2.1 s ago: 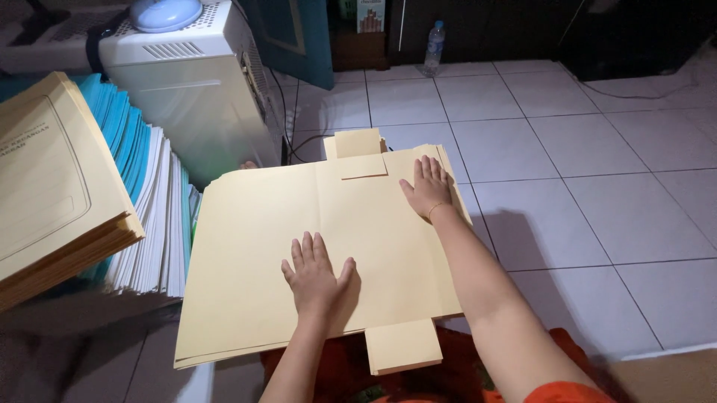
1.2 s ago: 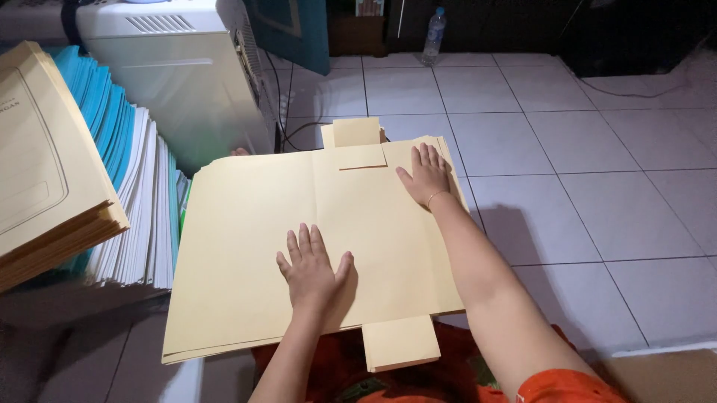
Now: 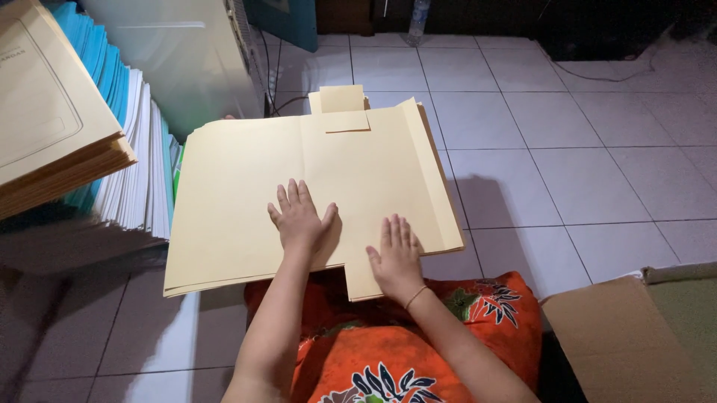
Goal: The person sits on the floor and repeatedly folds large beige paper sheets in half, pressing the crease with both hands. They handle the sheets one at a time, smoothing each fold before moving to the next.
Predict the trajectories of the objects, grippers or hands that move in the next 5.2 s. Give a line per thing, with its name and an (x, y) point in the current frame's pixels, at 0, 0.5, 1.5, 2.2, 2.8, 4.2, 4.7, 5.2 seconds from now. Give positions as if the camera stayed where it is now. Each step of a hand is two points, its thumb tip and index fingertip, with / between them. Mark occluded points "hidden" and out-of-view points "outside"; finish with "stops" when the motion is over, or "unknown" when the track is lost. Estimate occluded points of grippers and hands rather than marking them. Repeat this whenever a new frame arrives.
right hand: (367, 247)/(384, 221) (386, 245)/(409, 223) (383, 129)/(399, 117) (402, 204)/(418, 183) (391, 160)/(405, 143) (363, 237)/(382, 212) (381, 242)/(405, 219) (382, 244)/(408, 223)

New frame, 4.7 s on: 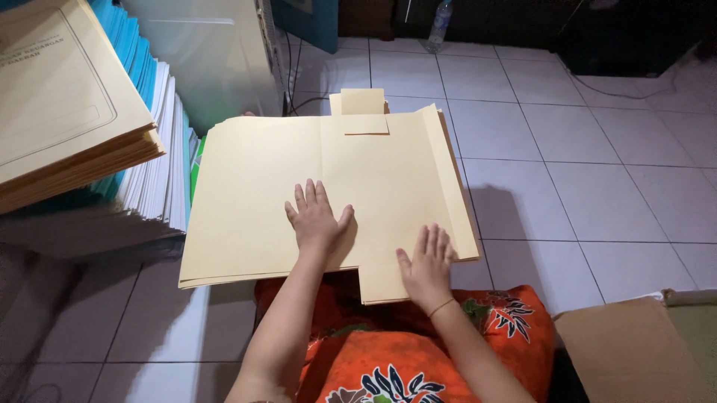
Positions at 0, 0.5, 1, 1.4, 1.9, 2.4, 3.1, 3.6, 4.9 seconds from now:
right hand: (398, 251)/(423, 228) (399, 253)/(425, 232) (414, 247)/(431, 225) (408, 151)/(424, 137) (418, 210)/(435, 188) (409, 167)/(428, 151) (426, 241)/(443, 217) (404, 139)/(421, 125) (358, 266)/(365, 234)

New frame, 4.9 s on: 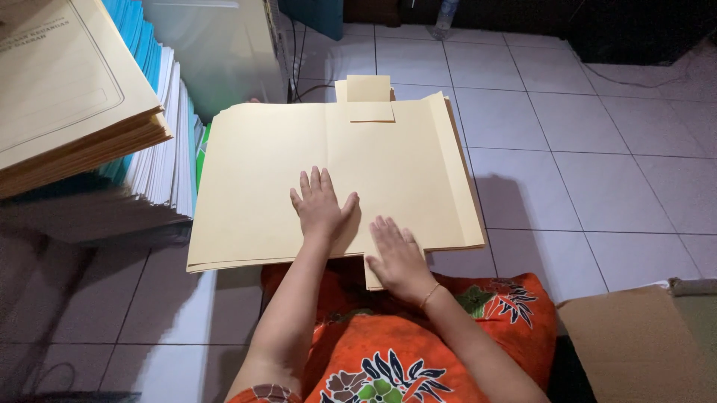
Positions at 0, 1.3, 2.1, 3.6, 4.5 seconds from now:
left hand: (357, 194)/(325, 173) (359, 206)/(327, 185) (361, 215)/(335, 187) (358, 241)/(330, 214) (361, 269)/(337, 234)
right hand: (363, 257)/(370, 224) (417, 213)/(435, 193) stops

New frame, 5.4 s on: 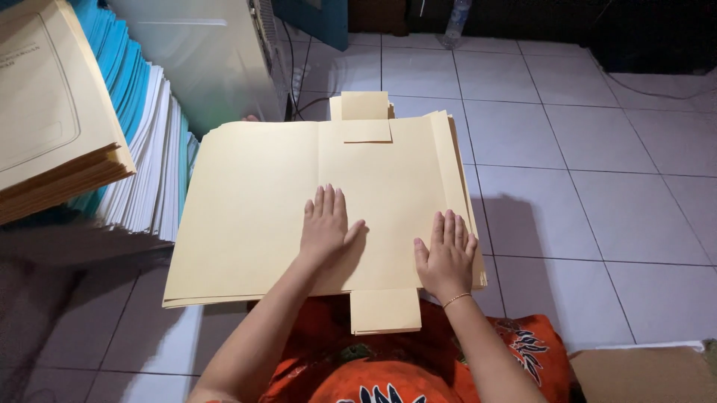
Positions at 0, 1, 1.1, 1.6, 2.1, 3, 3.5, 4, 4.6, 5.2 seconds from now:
beige paper folder sheet with flaps: (319, 203) (307, 212) (307, 212) (306, 211) (306, 210) (311, 202) (310, 202) (326, 202) stops
left hand: (365, 222)/(339, 193) (398, 139)/(373, 110) (397, 140)/(382, 116) (407, 134)/(383, 114) (369, 125)/(327, 118) (409, 153)/(400, 126) (420, 147)/(394, 119) (362, 162)/(335, 143) (361, 315)/(333, 271) (368, 184)/(338, 165)
right hand: (417, 240)/(438, 216) (410, 253)/(431, 222) (410, 253)/(432, 221) (409, 250)/(430, 219) (409, 249)/(431, 219) (411, 247)/(433, 218) (411, 247)/(433, 218) (412, 243)/(433, 217) (415, 234)/(437, 211) (419, 241)/(440, 215)

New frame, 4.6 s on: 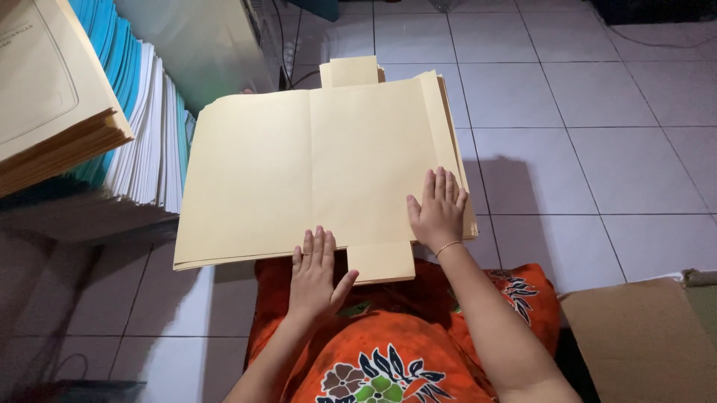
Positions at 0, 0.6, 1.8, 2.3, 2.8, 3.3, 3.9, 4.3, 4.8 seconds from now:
left hand: (358, 274)/(330, 235) (360, 150)/(330, 134) (353, 122)/(325, 105) (361, 242)/(330, 211) (352, 114)/(322, 98) (357, 210)/(328, 183) (357, 138)/(327, 120) (358, 169)/(330, 147) (355, 221)/(326, 196)
right hand: (409, 196)/(430, 173) (413, 202)/(433, 177) (417, 210)/(438, 184) (416, 195)/(436, 171) (418, 202)/(439, 177) (417, 197)/(438, 172) (418, 202)/(438, 177) (418, 199)/(438, 174) (414, 198)/(435, 173)

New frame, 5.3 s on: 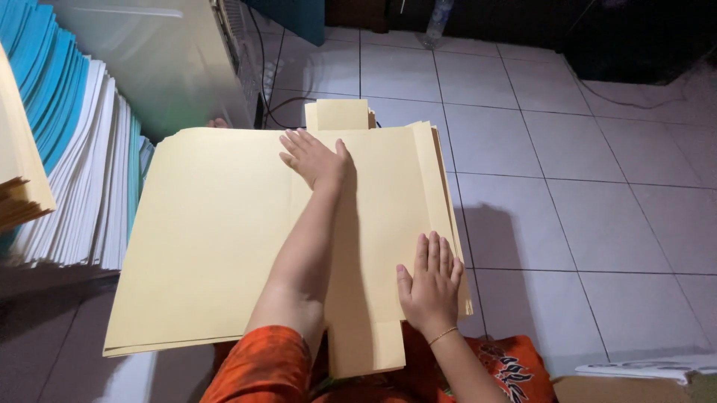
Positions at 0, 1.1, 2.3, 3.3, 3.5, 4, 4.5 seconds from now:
left hand: (339, 142)/(301, 134) (342, 135)/(310, 116) (348, 299)/(317, 262) (342, 304)/(323, 260) (348, 257)/(328, 223) (336, 220)/(312, 191) (330, 253)/(305, 220)
right hand: (400, 266)/(420, 237) (403, 264)/(424, 232) (402, 254)/(423, 228) stops

